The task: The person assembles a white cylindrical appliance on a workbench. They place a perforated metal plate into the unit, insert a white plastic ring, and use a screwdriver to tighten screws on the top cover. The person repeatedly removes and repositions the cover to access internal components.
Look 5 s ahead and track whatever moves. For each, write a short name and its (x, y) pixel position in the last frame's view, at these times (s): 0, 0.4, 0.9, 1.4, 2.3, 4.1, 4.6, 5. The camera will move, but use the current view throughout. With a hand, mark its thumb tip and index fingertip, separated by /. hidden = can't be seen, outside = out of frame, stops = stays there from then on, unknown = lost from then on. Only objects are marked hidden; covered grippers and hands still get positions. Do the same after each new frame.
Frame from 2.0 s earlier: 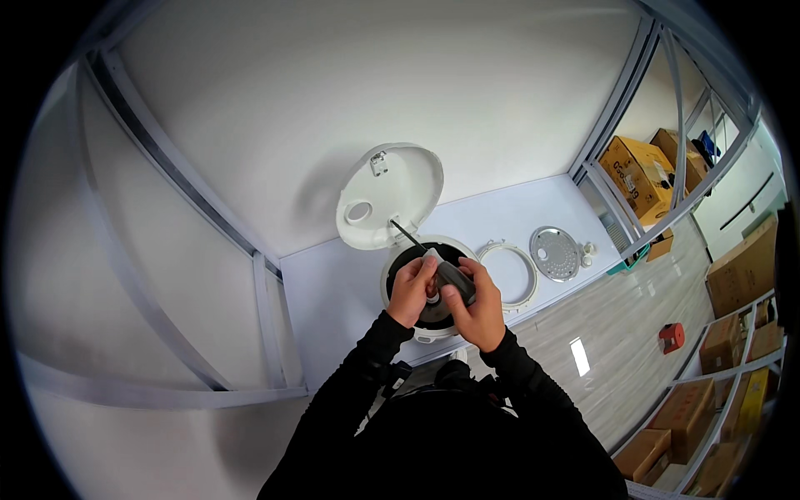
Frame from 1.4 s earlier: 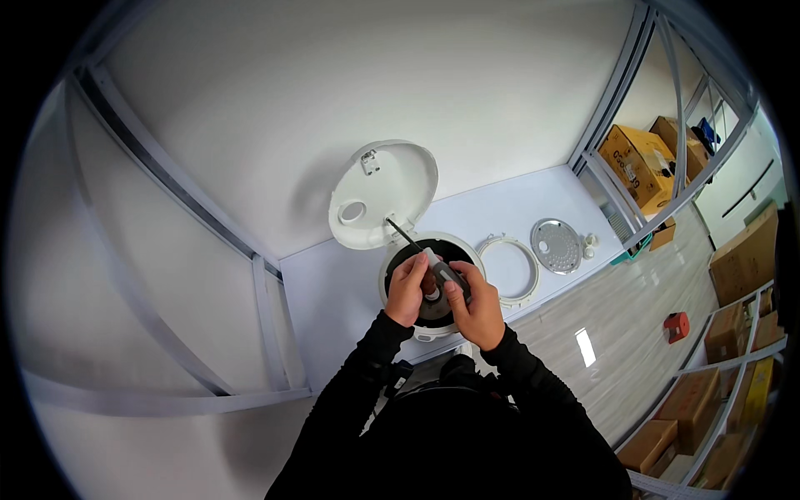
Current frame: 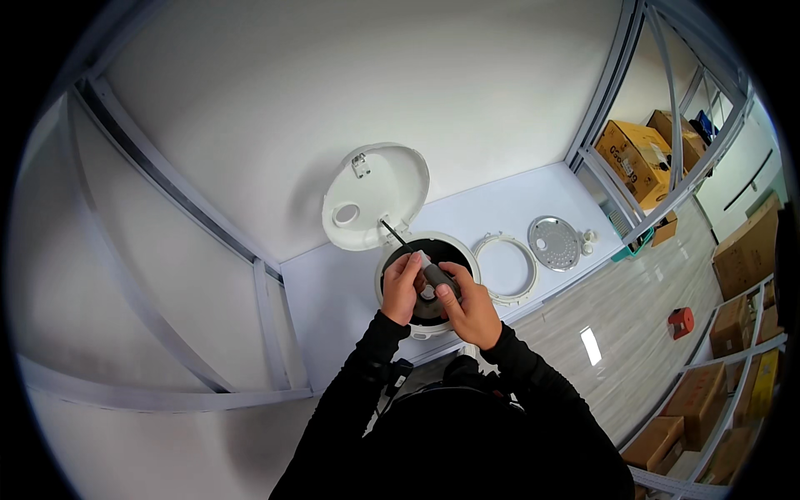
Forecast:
grey-handled screwdriver: (424, 261) (428, 260) (445, 294) (451, 259) (420, 217) (423, 213) stops
left hand: (414, 254)/(428, 257) (400, 250)/(416, 246) (379, 252)/(395, 255) (409, 266)/(419, 267) (406, 220)/(418, 232) (406, 206)/(421, 221) (405, 208)/(427, 214) (405, 207)/(427, 213)
right hand: (436, 293)/(442, 270) (447, 291)/(451, 268) (472, 318)/(471, 298) (471, 295)/(476, 271) (441, 255)/(443, 226) (443, 253)/(453, 214) stops

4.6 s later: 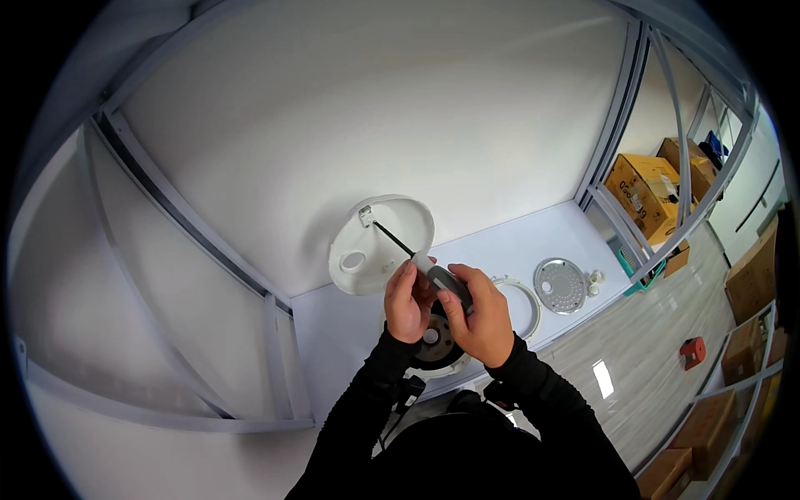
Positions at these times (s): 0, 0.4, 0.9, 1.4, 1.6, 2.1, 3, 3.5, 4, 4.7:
grey-handled screwdriver: (424, 262) (423, 262) (422, 264) (421, 266) (420, 267) (422, 268) (454, 331) (477, 318) (470, 308) (424, 274)
left hand: (406, 259)/(427, 265) (406, 258)/(427, 264) (408, 260)/(427, 252) (409, 263)/(427, 259) (408, 265)/(425, 257) (387, 254)/(405, 250) (378, 285)/(390, 285) (425, 303)/(440, 316) (405, 307)/(417, 318) (410, 277)/(424, 291)
right hand: (439, 303)/(451, 270) (440, 305)/(448, 272) (434, 310)/(446, 277) (436, 308)/(442, 281) (432, 308)/(439, 280) (440, 303)/(448, 279) (482, 356)/(486, 338) (504, 340)/(507, 322) (494, 334)/(497, 312) (442, 310)/(449, 287)

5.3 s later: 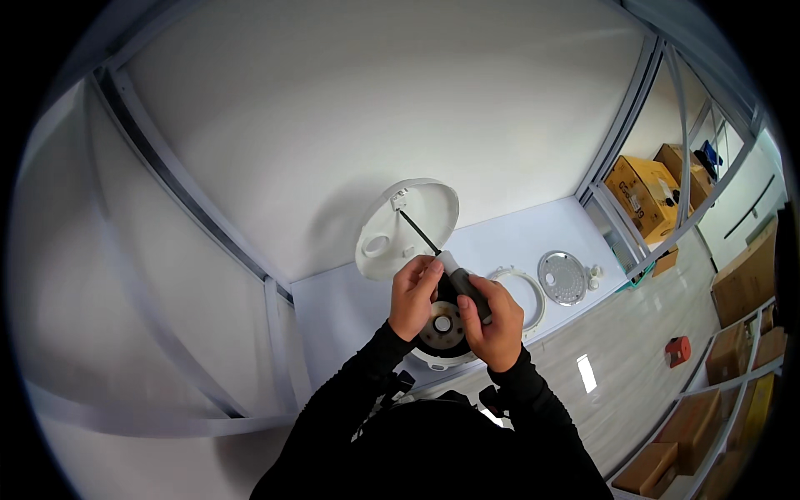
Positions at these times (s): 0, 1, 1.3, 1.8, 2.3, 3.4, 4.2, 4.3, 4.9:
left hand: (436, 261)/(441, 270) (438, 262)/(441, 272) (437, 260)/(440, 271) (434, 260)/(438, 271) (432, 247)/(440, 268) (434, 246)/(455, 250) (438, 252)/(446, 262) (438, 252)/(445, 263) (445, 257)/(457, 252)
right hand: (463, 297)/(474, 277) (464, 298)/(474, 279) (462, 297)/(474, 277) (458, 299)/(471, 275) (467, 300)/(458, 287) (465, 300)/(485, 266) (461, 296)/(477, 269) stops

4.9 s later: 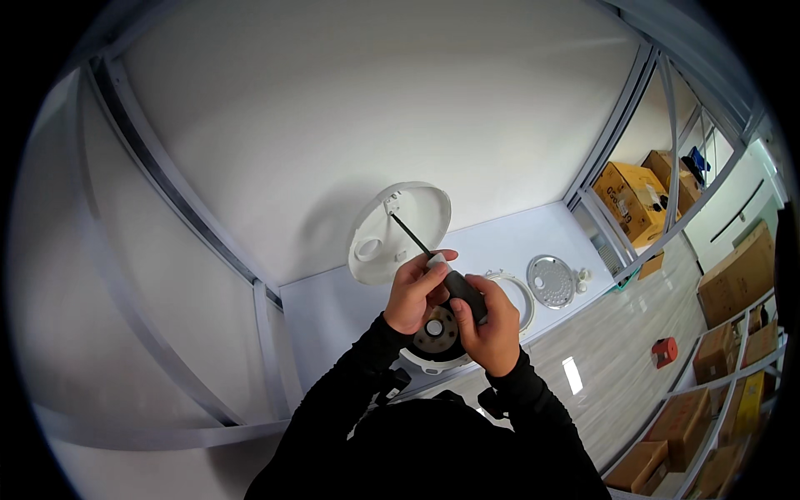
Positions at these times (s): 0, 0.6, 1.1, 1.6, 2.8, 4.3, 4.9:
grey-handled screwdriver: (439, 264) (454, 270) (511, 306) (530, 320) (588, 254) (573, 253) (560, 257)
left hand: (438, 262)/(450, 257) (433, 255)/(442, 263) (427, 262)/(437, 269) (453, 290)/(452, 302) (493, 316)/(489, 315) (488, 310)/(491, 301) (494, 309)/(497, 297)
right hand: (453, 305)/(469, 279) (473, 307)/(479, 290) (533, 327)/(541, 314) (550, 340)/(558, 327) (601, 267)/(605, 256) (588, 262)/(591, 251) (576, 265)/(578, 253)

